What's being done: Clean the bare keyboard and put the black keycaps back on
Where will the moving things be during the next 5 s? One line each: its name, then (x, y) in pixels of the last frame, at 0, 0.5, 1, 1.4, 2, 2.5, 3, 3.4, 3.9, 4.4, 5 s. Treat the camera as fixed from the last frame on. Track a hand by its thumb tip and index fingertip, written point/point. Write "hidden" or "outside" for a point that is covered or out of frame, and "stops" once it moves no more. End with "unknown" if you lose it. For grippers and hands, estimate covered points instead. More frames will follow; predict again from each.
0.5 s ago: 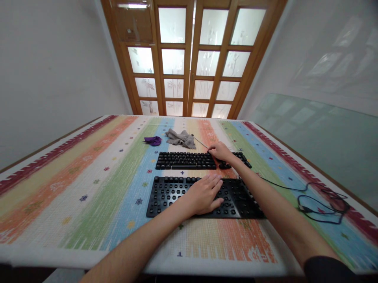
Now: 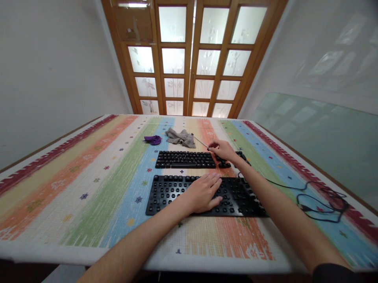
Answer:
black keycap: (209, 149) (226, 174) (228, 178) stops
right hand: (210, 149)/(209, 149) (227, 174)/(225, 173) (226, 178)/(223, 177) (227, 178)/(224, 177) (226, 177)/(225, 174) (227, 178)/(225, 174) (227, 177)/(225, 174) (226, 177)/(225, 176) (227, 178)/(224, 176) stops

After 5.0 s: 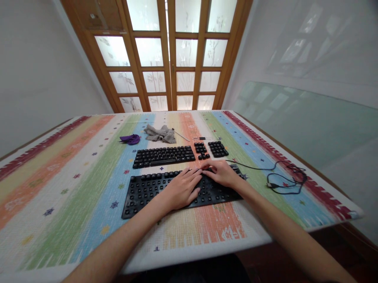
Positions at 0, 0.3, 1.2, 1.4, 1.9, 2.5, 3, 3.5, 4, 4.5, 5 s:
black keycap: hidden hidden hidden hidden (138, 152) (137, 152) (138, 152) (133, 149) (137, 170) stops
left hand: (201, 190)/(204, 178) (199, 193)/(205, 187) (198, 195)/(199, 196) (197, 192)/(196, 195) (139, 141)/(141, 141) (138, 151)/(139, 153) (139, 152)/(138, 154) (132, 150)/(131, 151) (119, 178)/(121, 176) (131, 173)/(136, 170) (135, 171)/(138, 170)
right hand: (203, 171)/(202, 171) (206, 171)/(201, 168) (170, 171)/(182, 176) (171, 169)/(184, 175) (173, 162)/(183, 173) (173, 165)/(183, 175) stops

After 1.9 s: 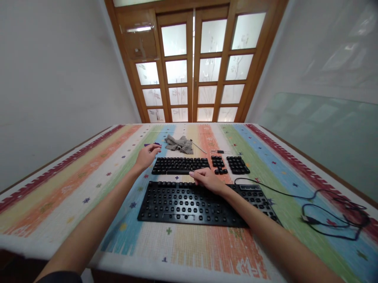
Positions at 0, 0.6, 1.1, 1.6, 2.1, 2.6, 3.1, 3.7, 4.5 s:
black keycap: (158, 159) (157, 158) (157, 159) (154, 156) (155, 175) (155, 175) (154, 175) (146, 188) (148, 190)
left hand: (160, 150)/(162, 149) (158, 158)/(158, 160) (159, 158)/(157, 161) (153, 156)/(152, 157) (140, 181)/(142, 179) (150, 177)/(155, 175) (153, 177)/(156, 176) (144, 190)/(147, 187) (149, 194)/(151, 188)

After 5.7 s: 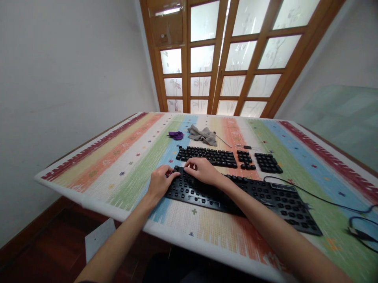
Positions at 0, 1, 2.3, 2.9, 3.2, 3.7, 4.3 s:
right hand: (186, 169)/(186, 170) (177, 173)/(177, 172) (180, 172)/(176, 172) (177, 174)/(175, 172) (177, 174)/(176, 172) (177, 174)/(177, 172) (177, 174)/(179, 177)

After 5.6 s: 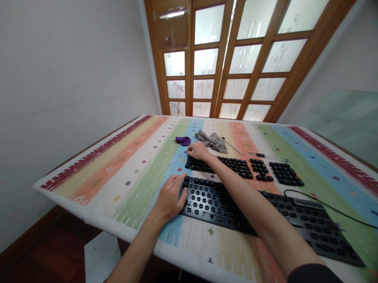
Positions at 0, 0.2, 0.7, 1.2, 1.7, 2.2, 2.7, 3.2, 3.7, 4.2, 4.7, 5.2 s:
black keycap: (188, 152) (188, 151) (186, 150) (195, 173) (200, 176) (198, 178) (194, 184) (192, 184) (193, 184) hidden hidden hidden
left hand: (185, 188)/(189, 176) (184, 187)/(188, 176) (180, 182)/(183, 172) (193, 178)/(192, 169) (196, 178)/(196, 175) (195, 179)/(195, 176) (192, 186)/(193, 184) (190, 186)/(191, 184) stops
right hand: (189, 152)/(187, 153) (188, 152)/(186, 152) (184, 148)/(184, 151) (191, 170)/(194, 172) (198, 173)/(194, 172) (198, 180)/(195, 174) (195, 185)/(194, 184) (193, 186)/(192, 184) (192, 186)/(192, 188) (196, 164)/(195, 167) (199, 154)/(197, 155) (199, 152)/(197, 150)

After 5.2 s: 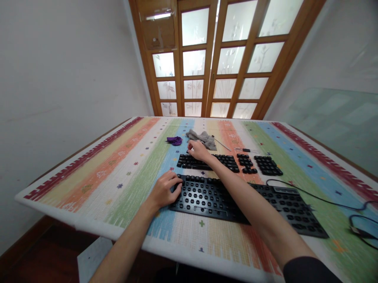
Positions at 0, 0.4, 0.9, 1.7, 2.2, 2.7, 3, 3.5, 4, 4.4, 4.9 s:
black keycap: (188, 152) (188, 172) (187, 183) (186, 182) hidden hidden hidden hidden hidden hidden hidden
black keycap: hidden hidden (193, 154) (193, 154) (193, 154) (192, 152) (191, 150) (191, 177) (192, 183) stops
left hand: (181, 184)/(184, 184) (181, 183)/(185, 181) (185, 185)/(187, 183) (184, 185)/(187, 184) (185, 185)/(187, 184) (186, 186)/(189, 185) (185, 184)/(188, 183) (186, 184)/(190, 179) (188, 186)/(191, 183) (189, 185)/(192, 185) (189, 187)/(190, 188)
right hand: (189, 152)/(187, 150) (189, 171)/(190, 169) (189, 183)/(189, 184) (188, 184)/(186, 187) (190, 168)/(189, 170) (192, 152)/(191, 154) (192, 150)/(190, 151) (193, 178)/(193, 176) (194, 185)/(193, 187) (194, 185)/(194, 188) (192, 187)/(191, 189)

